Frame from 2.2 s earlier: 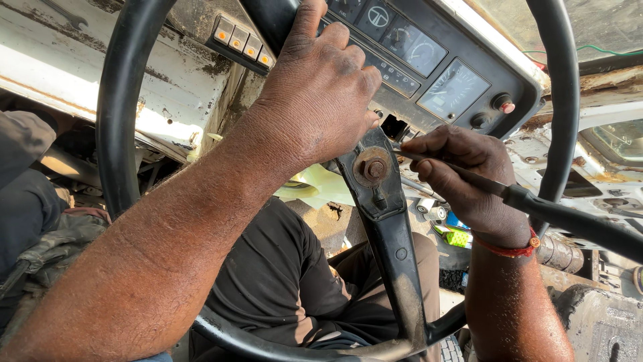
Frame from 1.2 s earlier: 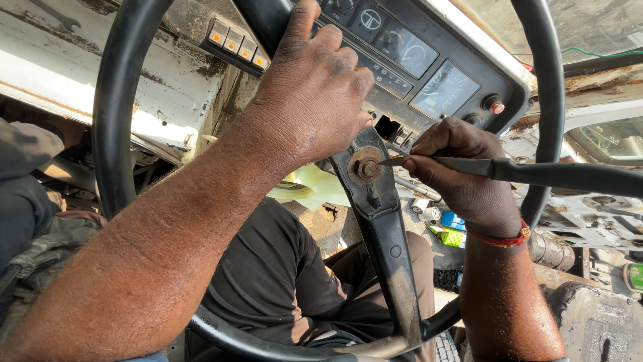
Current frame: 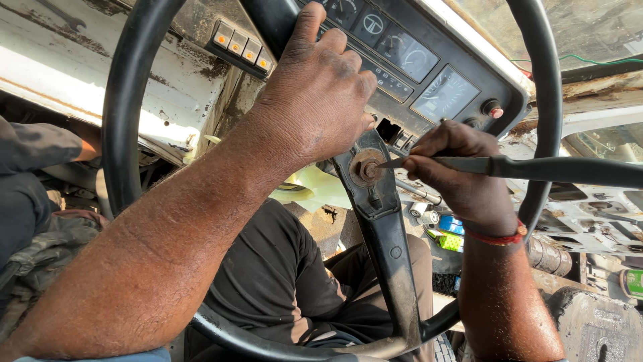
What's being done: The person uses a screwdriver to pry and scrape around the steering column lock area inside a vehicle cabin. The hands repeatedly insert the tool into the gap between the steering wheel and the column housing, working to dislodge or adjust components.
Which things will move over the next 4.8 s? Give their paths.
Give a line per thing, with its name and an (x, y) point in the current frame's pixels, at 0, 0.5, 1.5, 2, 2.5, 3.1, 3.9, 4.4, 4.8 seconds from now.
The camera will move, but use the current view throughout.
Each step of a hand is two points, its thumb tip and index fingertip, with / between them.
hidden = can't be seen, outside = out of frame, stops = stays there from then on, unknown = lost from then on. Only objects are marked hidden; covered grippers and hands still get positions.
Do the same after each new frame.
black-handled knife: (499, 166) (505, 163) (515, 158) (508, 153) (484, 156) (489, 157) (491, 155) (496, 153) (508, 155)

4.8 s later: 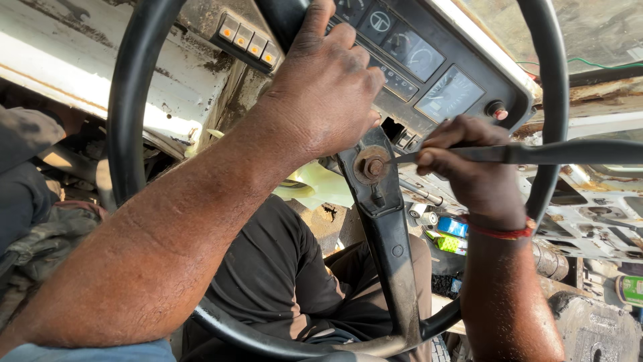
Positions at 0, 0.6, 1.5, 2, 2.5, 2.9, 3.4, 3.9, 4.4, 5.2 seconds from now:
black-handled knife: (513, 153) (511, 155) (508, 154) (506, 156) (493, 154) (521, 151) (501, 157) (500, 153) (477, 135) (502, 121)
right hand: (417, 153)/(428, 153) (414, 154)/(426, 153) (411, 155)/(422, 154) (409, 154)/(421, 156) (410, 159)/(421, 158) (417, 152)/(430, 152) (413, 158)/(424, 156) (412, 158)/(419, 159) (427, 141)/(436, 115) (533, 117)/(531, 97)

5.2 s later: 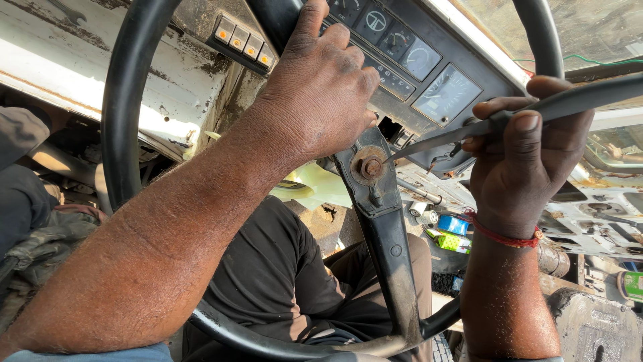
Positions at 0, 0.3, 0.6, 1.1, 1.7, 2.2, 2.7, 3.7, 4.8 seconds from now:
black-handled knife: (500, 122) (512, 120) (504, 123) (484, 123) (488, 125) (481, 126) (495, 124) (479, 127) (483, 127)
right hand: (531, 117)/(529, 97) (536, 112)/(519, 110) (524, 112)/(510, 110) (522, 113)/(509, 109) (524, 114)/(512, 111) (521, 117)/(512, 113) (520, 114)/(509, 115) (516, 116)/(511, 110) (525, 113)/(519, 112)

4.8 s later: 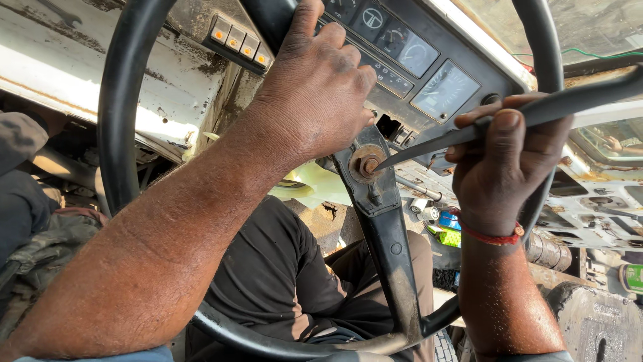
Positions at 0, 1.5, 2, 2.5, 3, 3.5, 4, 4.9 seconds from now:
black-handled knife: (484, 126) (485, 127) (512, 129) (486, 134) (494, 122) (496, 154) (483, 176) (498, 160)
right hand: (526, 112)/(520, 110) (515, 116)/(511, 115) (524, 119)/(519, 113) (520, 122)/(519, 117) (462, 134)/(459, 132) (398, 150)/(395, 149) (390, 154)/(392, 147) (407, 153)/(406, 153)

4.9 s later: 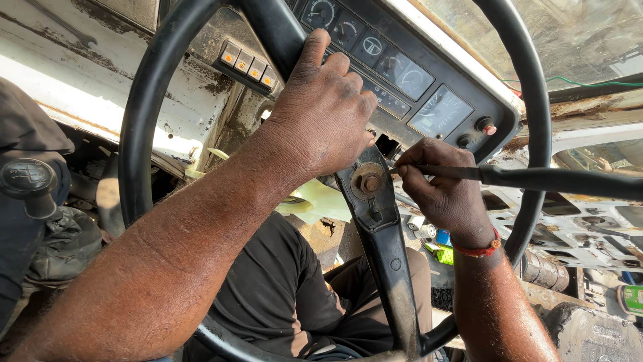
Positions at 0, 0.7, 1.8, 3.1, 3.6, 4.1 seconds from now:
black-handled knife: (490, 174) (487, 174) (482, 137) (491, 148) (479, 158) (453, 199)
right hand: (404, 167)/(403, 167) (399, 158)/(400, 157) (401, 163)/(395, 162) (397, 164)/(394, 156) (385, 172)/(383, 162) (373, 173)/(369, 168)

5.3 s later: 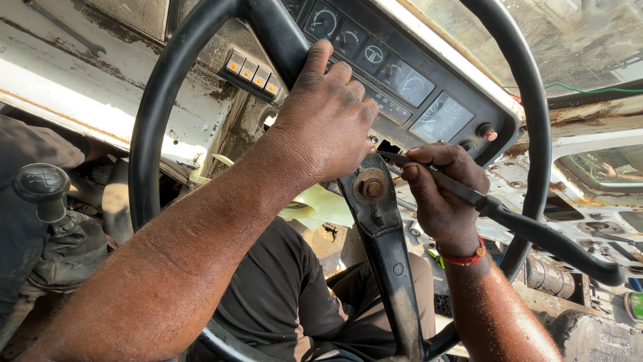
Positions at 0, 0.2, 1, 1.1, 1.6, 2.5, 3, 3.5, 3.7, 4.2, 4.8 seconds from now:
black-handled knife: (488, 205) (484, 204) (484, 197) (490, 199) (510, 193) (465, 203) (473, 209) (478, 210) (479, 209) (470, 209) (466, 206)
left hand: (369, 144)/(352, 106) (368, 144)/(353, 107) (369, 146)/(351, 106) (370, 149)/(351, 108) (367, 155)/(351, 106) (360, 157)/(351, 104) (355, 134)/(353, 107) (360, 130)/(357, 97) (362, 133)/(357, 102) (359, 132)/(354, 103) (356, 133)/(351, 107)
right hand: (406, 163)/(415, 156) (405, 164)/(410, 155) (399, 165)/(402, 164) (401, 163)/(404, 161) (423, 172)/(420, 156) (396, 174)/(395, 169) (399, 176)/(399, 171) (401, 173)/(405, 169) (404, 174)/(406, 169) (394, 175)/(398, 170) (394, 179)/(394, 173)

